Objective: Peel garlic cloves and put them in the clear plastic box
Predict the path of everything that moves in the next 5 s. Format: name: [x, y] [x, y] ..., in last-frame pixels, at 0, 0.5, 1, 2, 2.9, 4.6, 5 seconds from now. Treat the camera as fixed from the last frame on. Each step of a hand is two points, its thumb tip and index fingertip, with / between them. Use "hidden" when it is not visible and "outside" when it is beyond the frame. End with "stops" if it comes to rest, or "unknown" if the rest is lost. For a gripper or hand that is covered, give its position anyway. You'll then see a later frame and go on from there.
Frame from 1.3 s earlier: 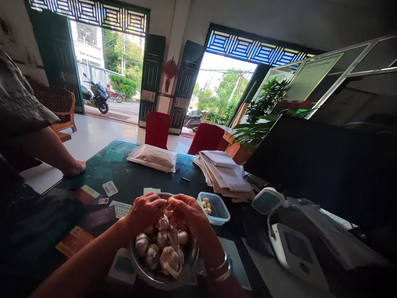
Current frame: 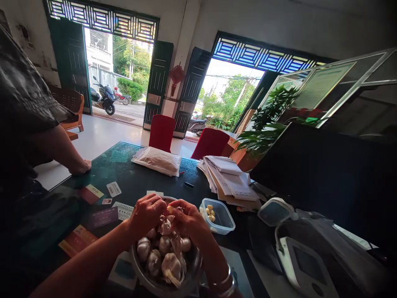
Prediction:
pale garlic clove: [169, 209] [169, 210] [174, 206] [210, 211] hidden hidden hidden
left hand: [166, 205]/[164, 213] [164, 206]/[164, 213] [167, 214]/[165, 219] [164, 208]/[166, 210] [163, 218]/[163, 221] [169, 213]/[166, 218] [169, 211]/[165, 218]
right hand: [173, 207]/[170, 208] [171, 208]/[169, 211] [178, 201]/[175, 203] [212, 204]/[209, 203] [165, 225]/[169, 225] [170, 218]/[171, 216] [172, 220]/[174, 218]

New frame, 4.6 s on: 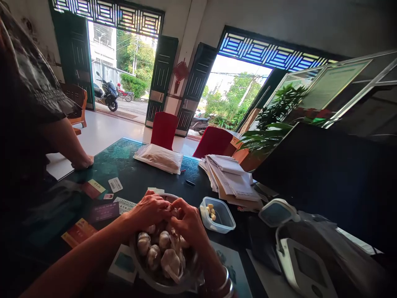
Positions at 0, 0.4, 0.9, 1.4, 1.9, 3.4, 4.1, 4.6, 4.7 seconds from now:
left hand: [169, 210]/[166, 215] [170, 208]/[166, 215] [170, 210]/[166, 216] [166, 211]/[168, 217] [165, 212]/[174, 212] [166, 211]/[164, 211] [168, 213]/[169, 209] [168, 211]/[171, 206] [167, 210]/[172, 204]

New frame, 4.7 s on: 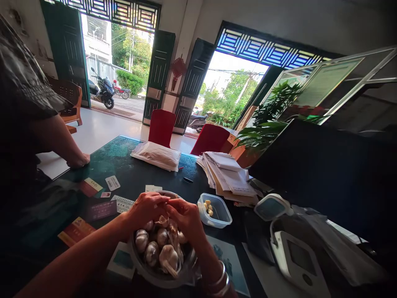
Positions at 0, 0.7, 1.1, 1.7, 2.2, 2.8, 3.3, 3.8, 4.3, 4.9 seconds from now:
left hand: [165, 207]/[170, 201] [167, 207]/[165, 205] [164, 206]/[163, 207] [164, 206]/[164, 208] [164, 207]/[166, 209] [165, 205]/[166, 208] [166, 207]/[168, 209] [166, 206]/[165, 205] [167, 207]/[167, 208] [166, 205]/[169, 201]
right hand: [167, 207]/[164, 204] [166, 206]/[164, 206] [165, 207]/[161, 209] [168, 206]/[163, 209] [169, 206]/[164, 210] [168, 205]/[165, 211] [169, 205]/[164, 211] [170, 205]/[166, 208] [171, 205]/[170, 212] [173, 204]/[173, 211]

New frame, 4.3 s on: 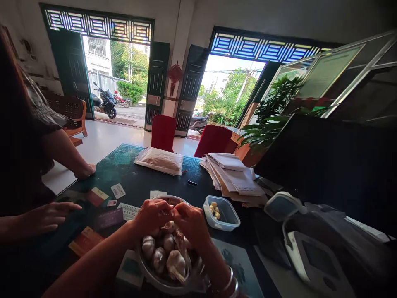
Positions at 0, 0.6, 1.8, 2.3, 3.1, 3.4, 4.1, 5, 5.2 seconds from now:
left hand: [171, 212]/[171, 213] [170, 210]/[173, 206] [166, 208]/[170, 203] [169, 210]/[171, 205] [166, 216]/[176, 209] [169, 216]/[175, 211] [169, 217]/[174, 212] [168, 215]/[173, 209] [167, 214]/[172, 206]
right hand: [174, 210]/[174, 217] [176, 209]/[177, 216] [176, 210]/[175, 209] [174, 209]/[172, 213] [178, 212]/[179, 217] [177, 210]/[178, 215] stops

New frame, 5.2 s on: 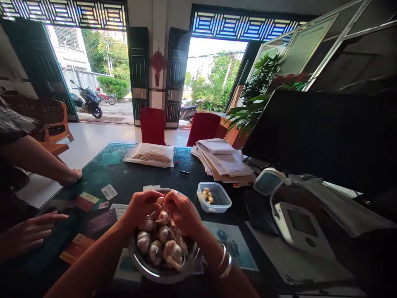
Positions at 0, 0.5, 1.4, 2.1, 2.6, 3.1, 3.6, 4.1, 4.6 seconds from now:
left hand: [159, 207]/[163, 199] [164, 203]/[165, 201] [161, 199]/[159, 198] [162, 203]/[158, 202] [162, 202]/[161, 201] [161, 200]/[159, 199] [162, 201]/[160, 201] [162, 203]/[162, 203] [159, 202]/[160, 203]
right hand: [168, 205]/[166, 207] [166, 203]/[163, 208] [165, 202]/[162, 204] [165, 203]/[161, 207] [169, 199]/[165, 200] [163, 202]/[160, 205] [165, 203]/[163, 207] [170, 200]/[167, 205] [177, 195]/[173, 199]

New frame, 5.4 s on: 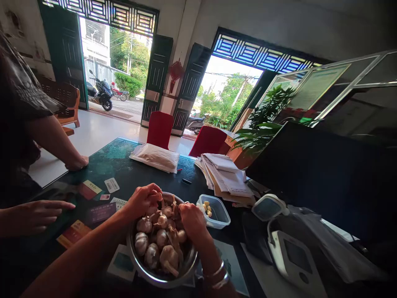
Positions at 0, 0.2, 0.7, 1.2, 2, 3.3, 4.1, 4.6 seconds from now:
garlic clove with papery skin: [160, 199] [161, 199] [163, 199] [164, 201] [166, 206] [167, 203] stops
left hand: [161, 196]/[162, 196] [162, 198]/[162, 198] [163, 200]/[164, 200] [163, 204]/[164, 203] [164, 209]/[164, 206] [164, 206]/[166, 204] [164, 207]/[169, 209] [166, 206]/[173, 205]
right hand: [184, 208]/[180, 215] [182, 209]/[177, 211] [180, 213]/[176, 221] [173, 208]/[167, 208] [171, 208]/[168, 214] [171, 205]/[166, 204] [172, 208]/[168, 211] [171, 205]/[168, 209]

